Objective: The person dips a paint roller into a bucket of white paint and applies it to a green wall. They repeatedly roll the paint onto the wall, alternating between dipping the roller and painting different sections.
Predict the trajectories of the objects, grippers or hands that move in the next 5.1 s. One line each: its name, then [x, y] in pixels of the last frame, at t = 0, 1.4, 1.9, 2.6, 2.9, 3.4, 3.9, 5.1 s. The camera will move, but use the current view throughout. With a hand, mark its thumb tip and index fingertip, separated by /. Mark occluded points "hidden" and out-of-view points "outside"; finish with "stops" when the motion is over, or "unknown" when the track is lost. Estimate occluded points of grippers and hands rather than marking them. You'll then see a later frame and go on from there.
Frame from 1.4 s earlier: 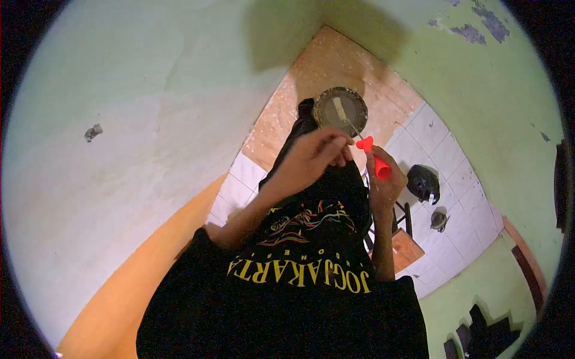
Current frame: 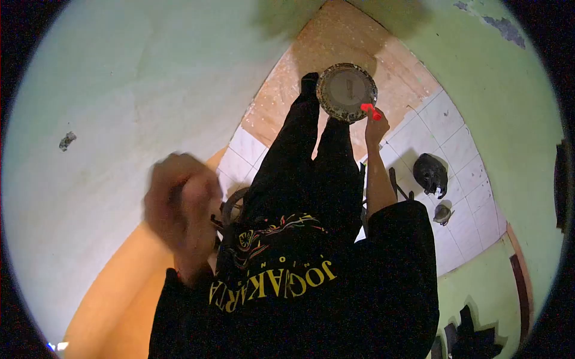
paint roller with orange handle: [364, 107] [362, 129] [358, 132] [338, 130] [323, 127] [322, 134] [321, 144] [310, 147]
left hand: [199, 173]/[210, 179] [249, 176]/[254, 180] [246, 160]/[251, 163] [284, 87]/[279, 95] [278, 92]/[269, 99] [273, 91]/[265, 99] [243, 99]/[251, 100] [228, 107]/[233, 110]
right hand: [371, 108]/[375, 108] [363, 140]/[364, 144] [356, 142]/[357, 149] [332, 143]/[330, 147] [317, 138]/[314, 143] [317, 146]/[314, 151] [315, 159]/[312, 164] [298, 163]/[296, 166]

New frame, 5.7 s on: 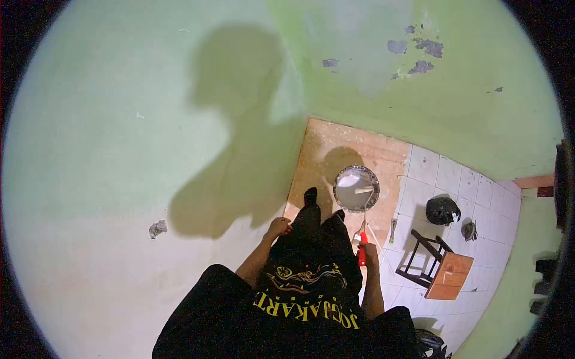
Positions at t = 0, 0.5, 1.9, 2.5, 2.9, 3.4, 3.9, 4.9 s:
paint roller with orange handle: [365, 224] [370, 227] [276, 59] [289, 73] [286, 71] [291, 84] [300, 93] [292, 98]
left hand: [289, 220]/[292, 221] [289, 217]/[291, 217] [274, 130]/[286, 139] [293, 145]/[292, 143] [290, 145]/[288, 148] [293, 153]/[294, 158] [301, 158]/[299, 161] [289, 118]/[290, 123]
right hand: [362, 241]/[361, 246] [366, 253]/[363, 259] [270, 107]/[268, 111] [282, 123]/[283, 128] [277, 121]/[278, 128] [282, 130]/[284, 135] [291, 134]/[292, 140] [289, 109]/[285, 113]

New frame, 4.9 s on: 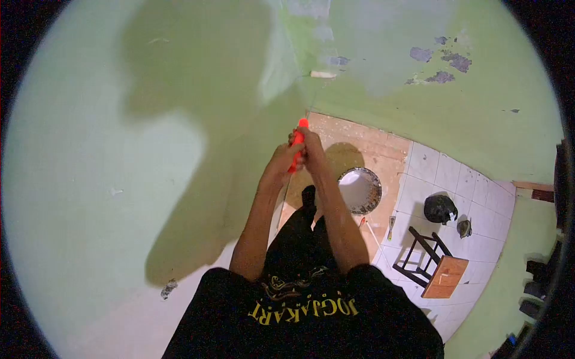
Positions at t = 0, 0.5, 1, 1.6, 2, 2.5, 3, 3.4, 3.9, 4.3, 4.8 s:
paint roller with orange handle: [305, 117] [300, 106] [293, 98] [281, 113] [278, 117] [317, 91] [319, 115] [306, 99] [308, 87] [312, 120] [307, 109]
left hand: [303, 144]/[303, 150] [302, 125]/[302, 132] [301, 132]/[300, 140] [285, 158]/[287, 168] [280, 227]/[278, 207] [320, 192]/[316, 186] [318, 180]/[315, 181] [314, 163]/[312, 161] [312, 154]/[306, 150] [314, 185]/[311, 183] [313, 174]/[309, 169]
right hand: [300, 128]/[295, 133] [297, 112]/[290, 119] [293, 112]/[286, 120] [280, 129]/[275, 135] [270, 172]/[265, 177] [309, 164]/[308, 165] [309, 163]/[313, 166] [302, 146]/[306, 148] [300, 136]/[304, 138] [308, 171]/[313, 170] [302, 158]/[305, 159]

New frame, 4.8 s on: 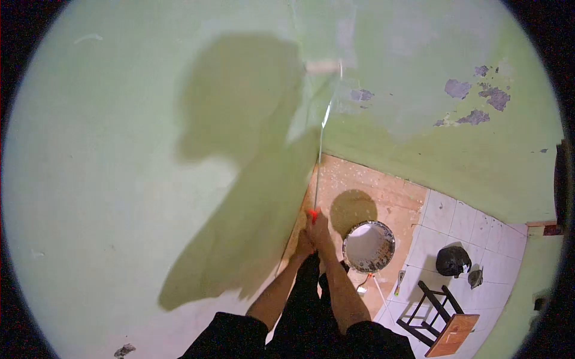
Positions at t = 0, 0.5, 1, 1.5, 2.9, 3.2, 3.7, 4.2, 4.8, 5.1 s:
paint roller with orange handle: [320, 153] [319, 135] [314, 179] [271, 109] [280, 116] [277, 93] [274, 78] [249, 50] outside [355, 13]
left hand: [320, 230]/[316, 223] [315, 228]/[312, 238] [305, 249]/[303, 255] [231, 204]/[248, 211] [300, 185]/[296, 190] [275, 153]/[271, 168] [247, 115]/[263, 115] [206, 123]/[257, 137] unknown
right hand: [308, 214]/[311, 215] [306, 213]/[312, 217] [298, 221]/[298, 231] [264, 133]/[256, 156] [297, 127]/[291, 144] [293, 112]/[279, 126] [264, 120]/[259, 127] [278, 141]/[325, 87] outside outside

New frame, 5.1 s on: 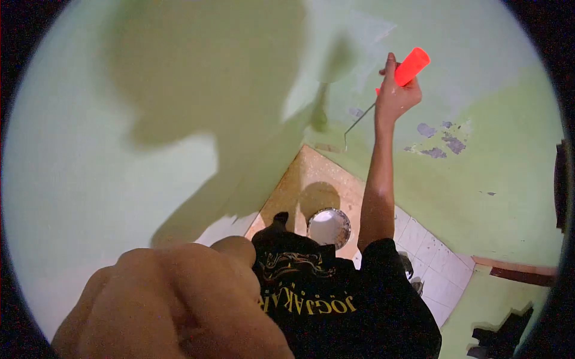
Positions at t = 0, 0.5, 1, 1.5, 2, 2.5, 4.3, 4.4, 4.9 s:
paint roller with orange handle: [376, 101] [391, 101] [450, 58] [433, 58] [423, 54] [456, 12] hidden [379, 27] [419, 49]
left hand: outside [133, 334]/[155, 311] [253, 228]/[250, 229] [243, 247]/[241, 249] stops
right hand: [391, 59]/[391, 65] [421, 58]/[419, 64] [496, 27]/[490, 37] [467, 25]/[467, 37] [464, 20]/[462, 29] unknown

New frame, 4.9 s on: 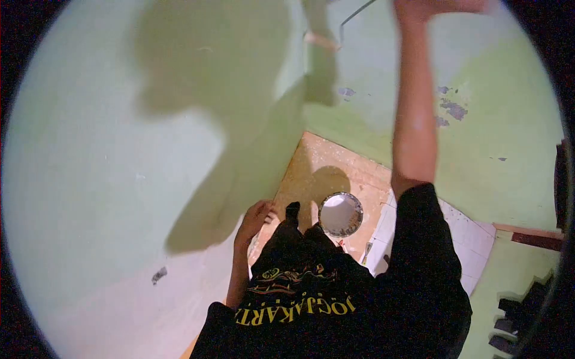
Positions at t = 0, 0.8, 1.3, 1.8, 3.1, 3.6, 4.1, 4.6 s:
paint roller with orange handle: [364, 8] [340, 208] [336, 156] [339, 146] [352, 144] [347, 132] [349, 130] [321, 110]
left hand: [268, 204]/[274, 207] [335, 199]/[340, 195] [342, 163]/[343, 167] [345, 160]/[345, 163] [354, 155]/[351, 159] [349, 142]/[343, 148] [349, 140]/[345, 148] [322, 120]/[324, 132]

